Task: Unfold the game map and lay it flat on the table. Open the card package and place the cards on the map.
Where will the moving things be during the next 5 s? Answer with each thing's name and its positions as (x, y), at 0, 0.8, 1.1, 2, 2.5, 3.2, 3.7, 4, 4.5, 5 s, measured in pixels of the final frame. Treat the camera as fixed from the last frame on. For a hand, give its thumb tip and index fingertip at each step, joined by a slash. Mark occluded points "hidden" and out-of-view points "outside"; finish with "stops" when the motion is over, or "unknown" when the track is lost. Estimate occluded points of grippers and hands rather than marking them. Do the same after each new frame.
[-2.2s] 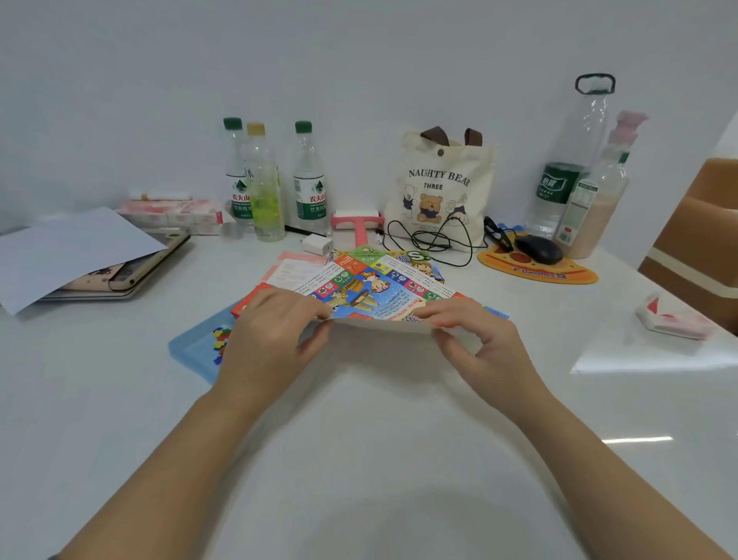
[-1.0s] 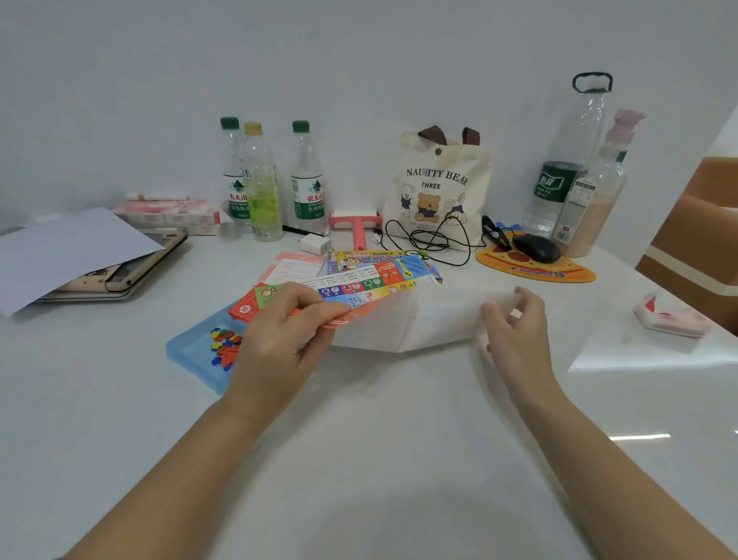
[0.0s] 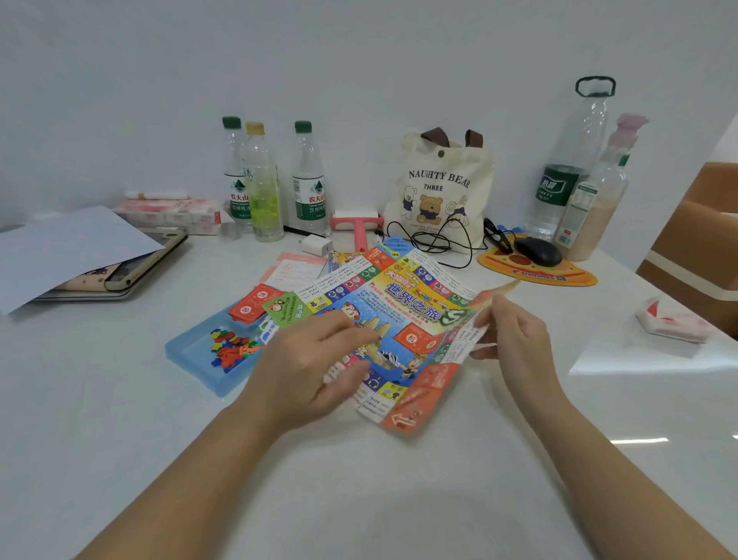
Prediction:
colorful game map: (386, 329) (403, 347) (397, 348) (408, 360) (409, 368) (405, 375) (387, 381) stops
loose play banknotes: hidden hidden hidden (297, 362) (297, 362) (291, 353) (301, 339) (348, 378) (359, 391) (369, 376)
left hand: (370, 346)/(373, 333) (295, 344)/(297, 293) (289, 336)/(283, 298) (296, 340)/(306, 333) (313, 361)/(307, 329) (299, 346)/(292, 341) (312, 335)/(293, 298) (354, 375)/(348, 340) (367, 391)/(370, 361) (364, 371)/(352, 378)
right hand: (494, 303)/(477, 328) (497, 341)/(500, 305) (463, 345)/(464, 300) (442, 354)/(431, 329) (418, 375)/(412, 339) (411, 382)/(407, 344) (395, 387)/(392, 352) (382, 360)/(376, 351) (379, 375)/(378, 384) (387, 372)/(383, 376)

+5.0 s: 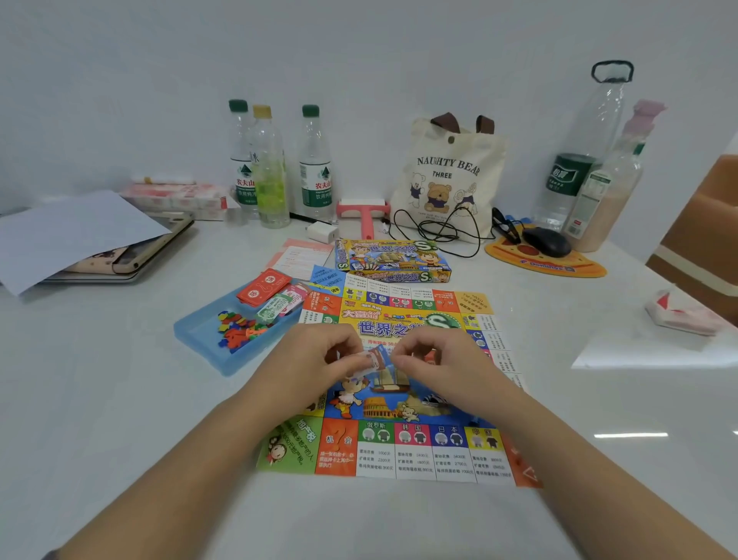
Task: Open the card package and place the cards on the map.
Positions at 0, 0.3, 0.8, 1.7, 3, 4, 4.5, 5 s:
loose play banknotes: (376, 361) (374, 376) (380, 384) (381, 392) (355, 357) (356, 357) (359, 349) hidden
stack of play money: (280, 305) (280, 305) (280, 305) (284, 305) (299, 302) (304, 298) (312, 290) (381, 324)
left hand: (371, 356)/(359, 363) (382, 372)/(360, 372) (334, 323)/(326, 316) (267, 324)/(262, 312) (297, 308)/(293, 302) (309, 309)/(307, 292) (299, 294)/(310, 287) (363, 320)/(381, 308)
right hand: (394, 358)/(390, 362) (386, 364)/(381, 363) (396, 372)/(399, 380) (395, 377)/(398, 385) (372, 348)/(372, 356) (373, 350)/(374, 357) (378, 344)/(378, 353) (390, 326)/(392, 334)

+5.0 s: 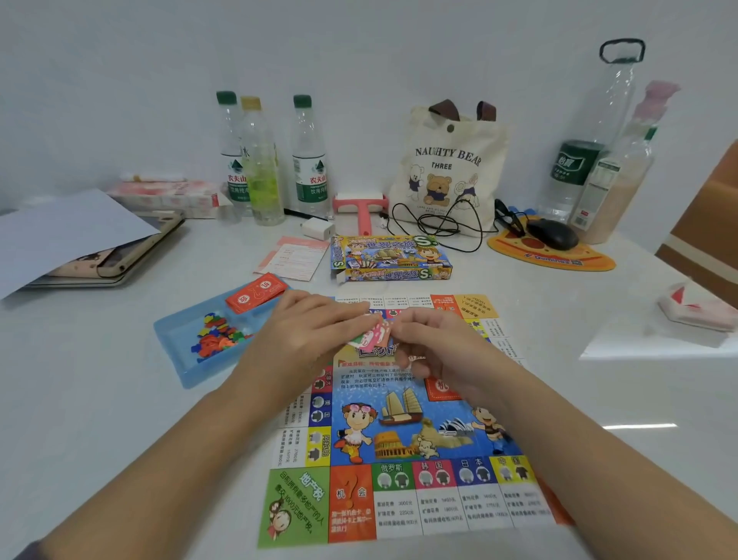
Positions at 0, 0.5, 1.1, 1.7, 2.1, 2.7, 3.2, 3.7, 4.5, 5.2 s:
stack of play money: (371, 336) (373, 339) (367, 344) (366, 345) (362, 344) (361, 355) (362, 358) (363, 355) (359, 357) (357, 356)
left hand: (357, 325)/(376, 312) (351, 338)/(375, 313) (358, 339)/(369, 306) (355, 343)/(372, 311) (353, 341)/(365, 300) (365, 365)/(355, 353) (366, 373)/(359, 345) (360, 364)/(356, 348) (364, 369)/(356, 356) (366, 366)/(355, 355)
right hand: (387, 330)/(388, 339) (373, 338)/(390, 339) (375, 345)/(387, 328) (379, 346)/(391, 332) (380, 344)/(392, 330) (379, 364)/(370, 340) (380, 358)/(370, 345) (374, 365)/(364, 344) (369, 357)/(358, 335) (368, 356)/(358, 341)

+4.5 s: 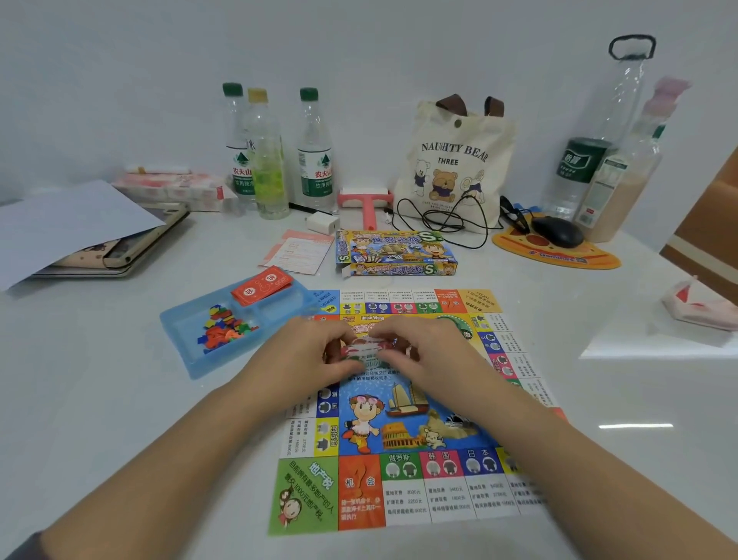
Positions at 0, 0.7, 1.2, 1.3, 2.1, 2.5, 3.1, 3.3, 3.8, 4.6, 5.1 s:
stack of play money: (364, 350) (363, 349) (359, 346) (359, 347) (360, 346) (360, 347) (362, 346) (358, 344) (304, 345) (265, 355) (266, 348)
left hand: (370, 362)/(361, 349) (372, 359)/(361, 348) (366, 353)/(357, 345) (365, 352)/(355, 346) (365, 350)/(357, 350) (366, 354)/(356, 354) (363, 352)/(357, 354) (353, 347)/(347, 351) (300, 347)/(287, 358) (258, 350)/(236, 354) (238, 330)/(232, 335)
right hand: (375, 351)/(364, 328) (374, 350)/(364, 335) (376, 352)/(365, 340) (373, 350)/(363, 339) (375, 346)/(368, 342) (376, 350)/(370, 348) (375, 351)/(371, 343) (375, 347)/(368, 322) (369, 353)/(364, 337) stops

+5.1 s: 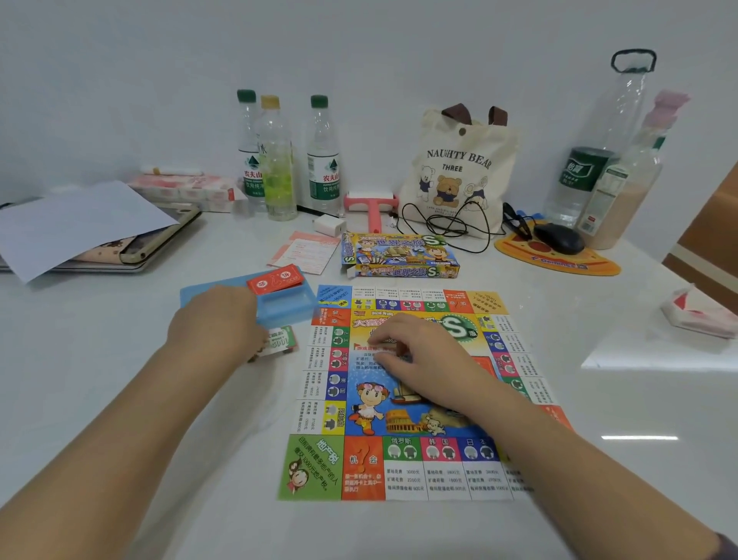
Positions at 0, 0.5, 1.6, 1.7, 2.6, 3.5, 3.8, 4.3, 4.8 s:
red card deck: (274, 279) (286, 279) (298, 251) (314, 261) (388, 326) (462, 360) (459, 360) (455, 361) (430, 354)
left hand: (248, 325)/(242, 329) (284, 281)/(278, 279) (287, 251)/(292, 255) (299, 271)/(312, 262) (387, 340)/(379, 292) (395, 369)/(387, 321) (394, 370)/(386, 321) (391, 358)/(383, 320) (357, 340)/(358, 327)
right hand: (373, 349)/(366, 337) (375, 346)/(366, 337) (380, 343)/(368, 334) (386, 326)/(375, 321) (409, 321)/(414, 339) (485, 355)/(496, 369) (485, 353)/(494, 368) (488, 344)/(494, 357) (408, 348)/(416, 304)

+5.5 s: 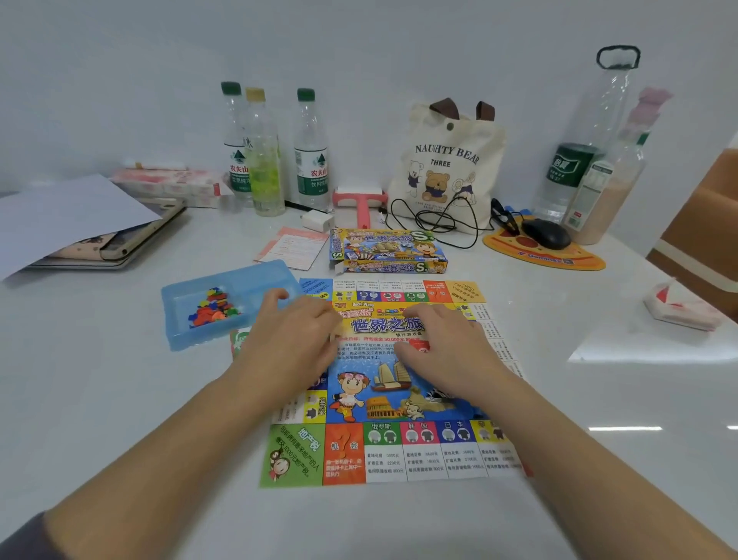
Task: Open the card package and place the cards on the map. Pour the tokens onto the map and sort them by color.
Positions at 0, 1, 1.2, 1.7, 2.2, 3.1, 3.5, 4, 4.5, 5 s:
blue plastic tray: (233, 301) (236, 297) (237, 297) (236, 295) (231, 290) (237, 278) (366, 288) (398, 330) (404, 326) (414, 321)
pile of colorful tokens: (213, 308) hidden hidden hidden (228, 303) hidden hidden (386, 357) (376, 367) (382, 373)
left hand: (334, 335)/(335, 326) (231, 297)/(224, 305) (233, 297)/(224, 309) (245, 304)/(220, 307) (252, 306)/(233, 304) (244, 297)/(220, 301) (373, 319)/(346, 317) (403, 377)/(384, 346) (328, 333)/(323, 325) (334, 363)/(339, 351)
right hand: (396, 336)/(402, 303) (386, 328)/(394, 308) (387, 329)/(393, 311) (385, 334)/(390, 316) (382, 340)/(387, 316) (384, 327)/(384, 300) (423, 274)/(403, 283) (433, 319)/(419, 311) (447, 326)/(437, 312) (460, 328)/(451, 315)

